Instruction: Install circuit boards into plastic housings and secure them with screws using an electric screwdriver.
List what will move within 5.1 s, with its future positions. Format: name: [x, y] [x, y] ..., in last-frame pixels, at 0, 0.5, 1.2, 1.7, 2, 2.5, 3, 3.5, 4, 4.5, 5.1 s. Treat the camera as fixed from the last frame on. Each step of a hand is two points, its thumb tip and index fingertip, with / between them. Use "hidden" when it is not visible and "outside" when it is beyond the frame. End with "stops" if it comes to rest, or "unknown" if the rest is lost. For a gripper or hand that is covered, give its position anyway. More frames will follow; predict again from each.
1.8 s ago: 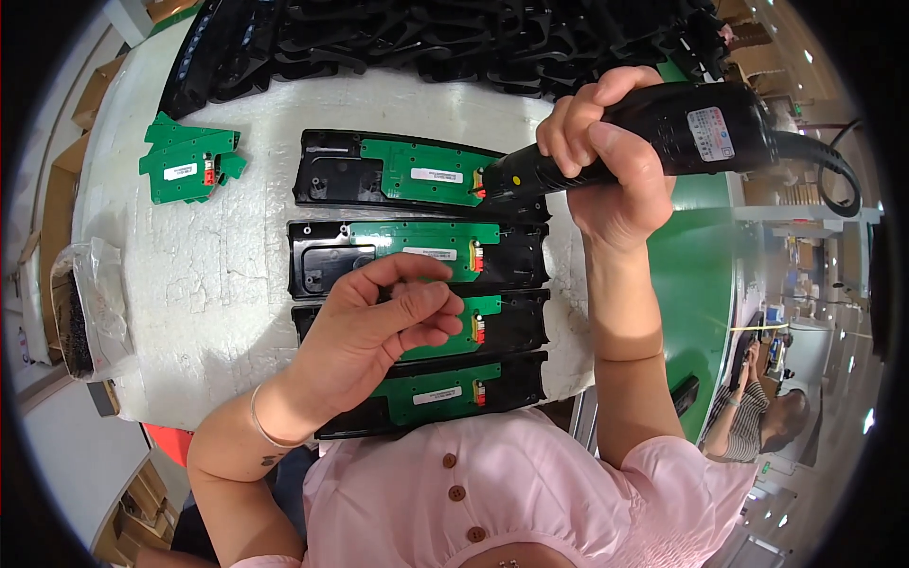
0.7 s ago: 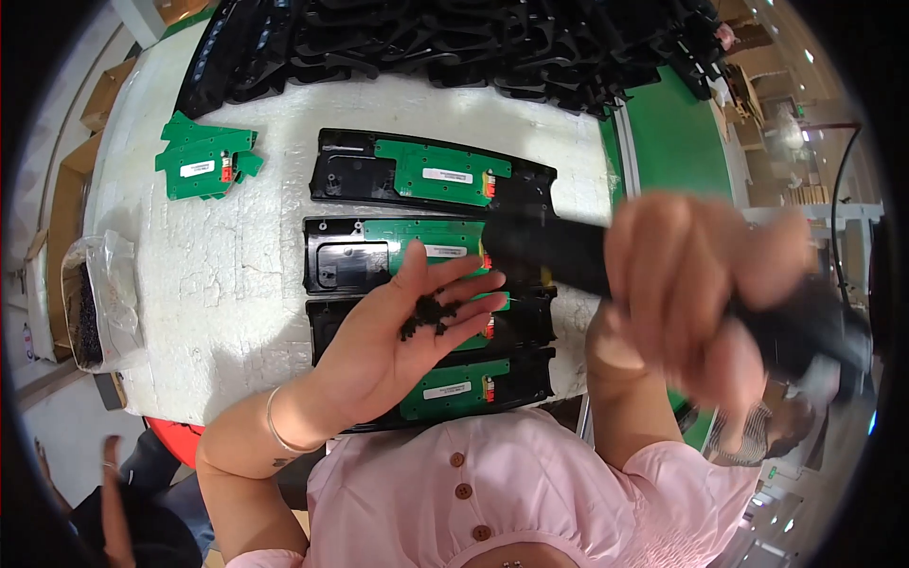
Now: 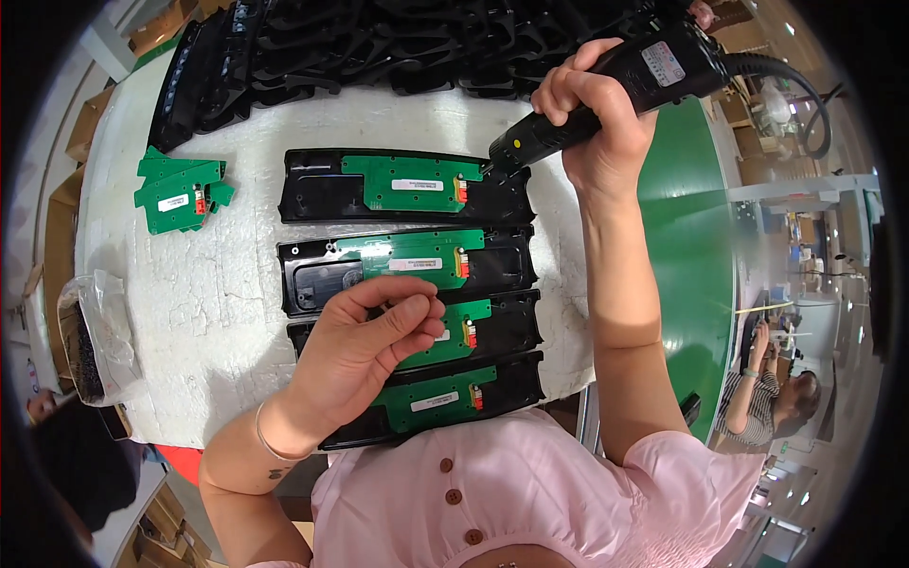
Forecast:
black electric screwdriver: [604, 97] [667, 285] [596, 231] [590, 205] [575, 201] [619, 410] [589, 184] [565, 162] [544, 133] [636, 356] [578, 201]
handful of small black screws: [381, 310] [400, 338] [425, 373] [387, 348] [377, 340] [403, 362] [420, 376] [375, 351] hidden hidden [211, 287]
black housing with green circuit board: [406, 267] [406, 267] [406, 267] [406, 267] [406, 267] [406, 267] [406, 267] [406, 267] [406, 267] [367, 301] [349, 258]
left hand: [406, 297]/[425, 290] [390, 288]/[410, 280] [424, 333]/[464, 328] [414, 335]/[431, 328] [403, 326]/[422, 313] [391, 314]/[423, 308] [411, 336]/[446, 331] [402, 330]/[421, 321] [393, 339]/[411, 320] [379, 327]/[399, 310] [197, 259]/[212, 235]
right hand: [575, 76]/[580, 68] [707, 328]/[774, 252] [566, 227]/[578, 152] [547, 211]/[541, 155] [535, 209]/[531, 161] [674, 521]/[755, 435] [555, 175]/[561, 126] [524, 159]/[515, 123] [497, 137]/[488, 111] [622, 350]/[670, 263] [531, 211]/[520, 149]

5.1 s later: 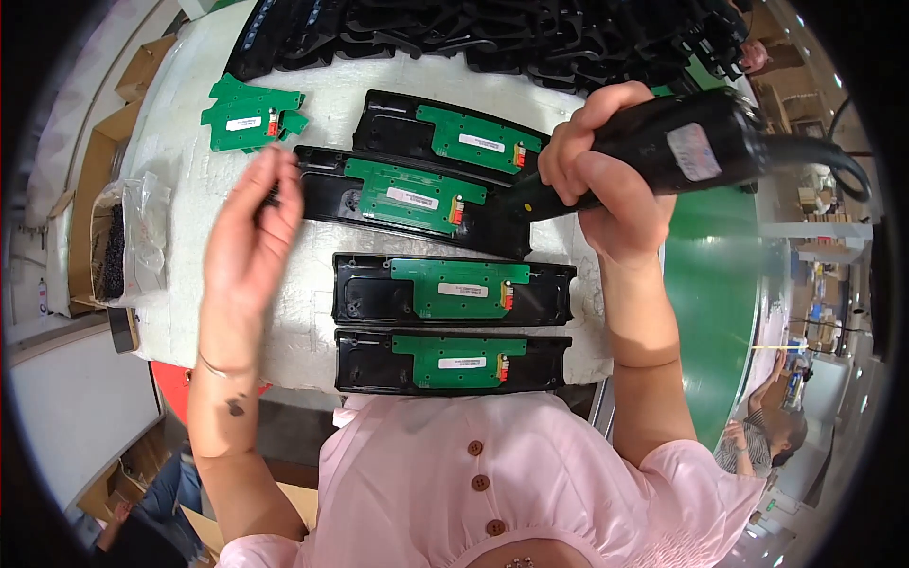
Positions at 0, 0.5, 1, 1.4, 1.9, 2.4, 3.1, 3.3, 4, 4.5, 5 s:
black electric screwdriver: [632, 156] [697, 218] [691, 315] [653, 227] [608, 147] [636, 226] [660, 321] [627, 197] [577, 117] [676, 303] [688, 304]
handful of small black screws: [270, 199] [328, 229] [398, 266] [457, 296] [430, 295] [430, 282] [453, 298] [465, 311] [410, 281] hidden hidden
black housing with green circuit board: [409, 200] [471, 220] [464, 217] stops
left hand: [263, 169]/[283, 151] [347, 187]/[366, 178] unknown
right hand: [593, 159]/[588, 108] [700, 212]/[719, 169] [755, 415]/[813, 338] [694, 253]/[723, 180] [559, 146]/[569, 96] [681, 250]/[699, 177] [722, 419]/[789, 324] [621, 196]/[639, 119] [524, 127]/[523, 96] [740, 420]/[805, 340] [752, 420]/[798, 347]

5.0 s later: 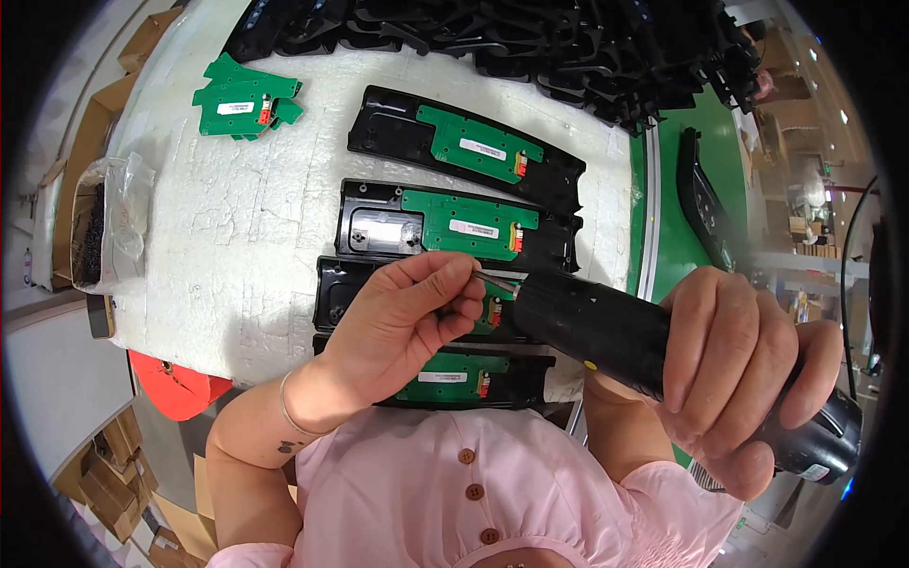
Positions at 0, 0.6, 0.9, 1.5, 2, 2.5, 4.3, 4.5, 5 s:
black electric screwdriver: [689, 358] [617, 145] [603, 122] [684, 351] [610, 201] [509, 87] [586, 223] [644, 317] [666, 410]
handful of small black screws: hidden [443, 337] [443, 337] [441, 335] [440, 334] [383, 308] [426, 355] [437, 356] [460, 355]
left hand: [445, 261]/[472, 266] [447, 296]/[483, 301] [440, 298]/[460, 296] [415, 255]/[441, 256] [442, 283]/[489, 279] [415, 294]/[437, 299] [435, 317]/[467, 311] [443, 310]/[464, 298] [452, 300]/[495, 305]
right hand: [737, 479]/[790, 409] [584, 137]/[590, 86] [541, 123]/[546, 91] [750, 484]/[809, 388] [589, 191]/[601, 107] [434, 113]/[431, 71] [493, 228]/[519, 173] [651, 377]/[714, 294] [693, 517]/[756, 459]

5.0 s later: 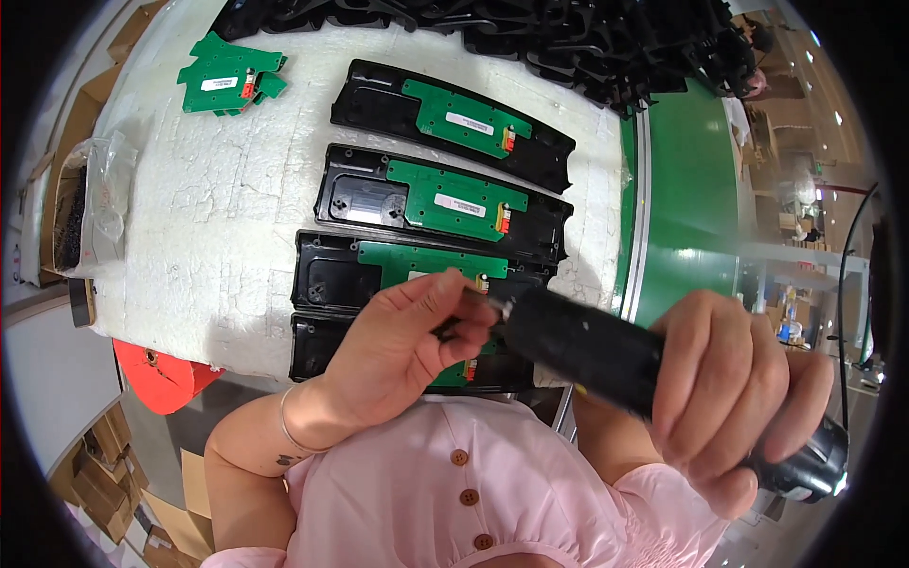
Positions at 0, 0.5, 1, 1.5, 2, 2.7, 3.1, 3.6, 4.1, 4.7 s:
black electric screwdriver: [675, 381] [639, 216] [628, 203] [694, 387] [666, 230] [651, 225] [704, 378] [706, 374] [694, 213] [684, 167]
handful of small black screws: [446, 331] [449, 345] [460, 347] [471, 349] [481, 351] hidden hidden hidden [457, 403] [440, 415]
left hand: [437, 271]/[483, 278] [444, 297]/[472, 313] [436, 285]/[456, 285] [463, 282]/[488, 289] [490, 310]/[524, 317] [472, 291]/[491, 288] [482, 276]/[504, 279] [497, 269]/[518, 282] [473, 366]/[502, 383] [451, 390]/[480, 391]
right hand: [712, 497]/[773, 432] [616, 209]/[620, 143] [570, 200]/[593, 156] [729, 499]/[774, 440] [656, 225]/[666, 174] [621, 221]/[634, 184] [748, 471]/[785, 420] [749, 464]/[783, 415] [686, 195]/[704, 161] [671, 154]/[666, 124]

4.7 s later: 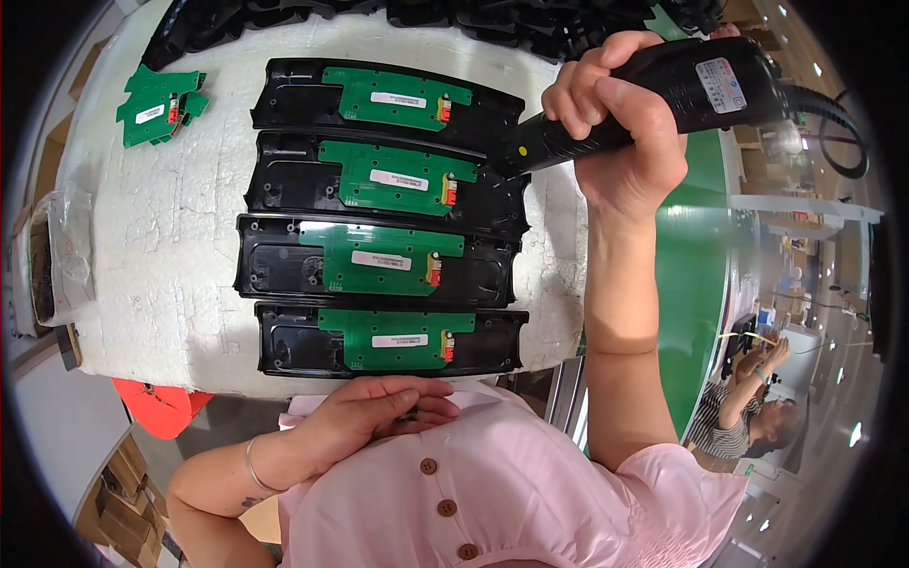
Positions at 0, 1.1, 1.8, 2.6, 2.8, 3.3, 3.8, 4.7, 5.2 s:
black electric screwdriver: [639, 102] [678, 404] [636, 256] [750, 453] [734, 472] [608, 277] [589, 224] [608, 362] [586, 187]
handful of small black screws: [408, 416] hidden [404, 345] [413, 359] [415, 362] [420, 369] [377, 347] [422, 366] [382, 345]
left hand: [415, 389]/[448, 386] [435, 318]/[462, 309] [426, 333]/[447, 344] [393, 302]/[407, 295] [401, 303]/[421, 304] [420, 324]/[463, 322] [411, 339]/[429, 329] [415, 310]/[462, 304] [413, 336]/[433, 339]
right hand: [620, 89]/[607, 54] [726, 510]/[786, 442] [620, 259]/[628, 185] [684, 502]/[745, 467] [687, 537]/[739, 479] [599, 284]/[607, 187] [491, 225]/[521, 166] [644, 430]/[701, 369] [552, 183]/[542, 101]

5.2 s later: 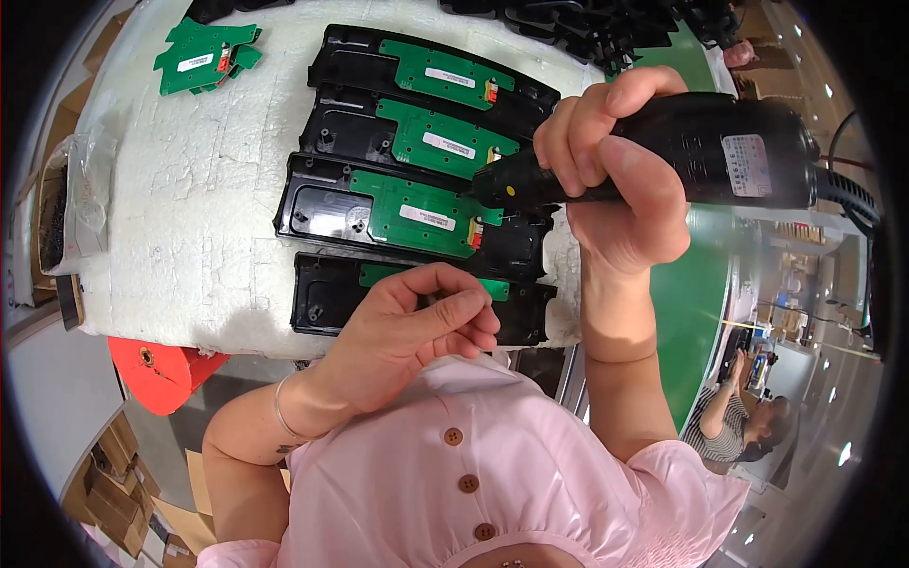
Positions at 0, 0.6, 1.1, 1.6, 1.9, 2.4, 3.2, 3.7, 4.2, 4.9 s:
black electric screwdriver: [646, 153] [632, 138] [687, 376] [647, 256] [641, 260] [684, 384] [615, 248] [604, 249] [659, 401] [566, 143]
handful of small black screws: [430, 300] [416, 288] [433, 322] [449, 352] [422, 324] [427, 336] [434, 356] [389, 320] [394, 320] [401, 320]
left hand: [463, 292]/[480, 296] [447, 274]/[465, 266] [446, 266]/[474, 274] [455, 307]/[487, 311] [458, 317]/[472, 313] [446, 292]/[466, 287] [442, 314]/[478, 311] [424, 303]/[443, 293] [412, 286]/[445, 283] [429, 312]/[455, 305]
right hand: [620, 148]/[617, 86] [588, 141]/[591, 98] [711, 502]/[777, 431] [637, 262]/[645, 189] [603, 271]/[622, 207] [729, 489]/[789, 433] [583, 251]/[588, 168] [548, 259]/[582, 191] [692, 530]/[763, 463] [528, 160]/[509, 78]

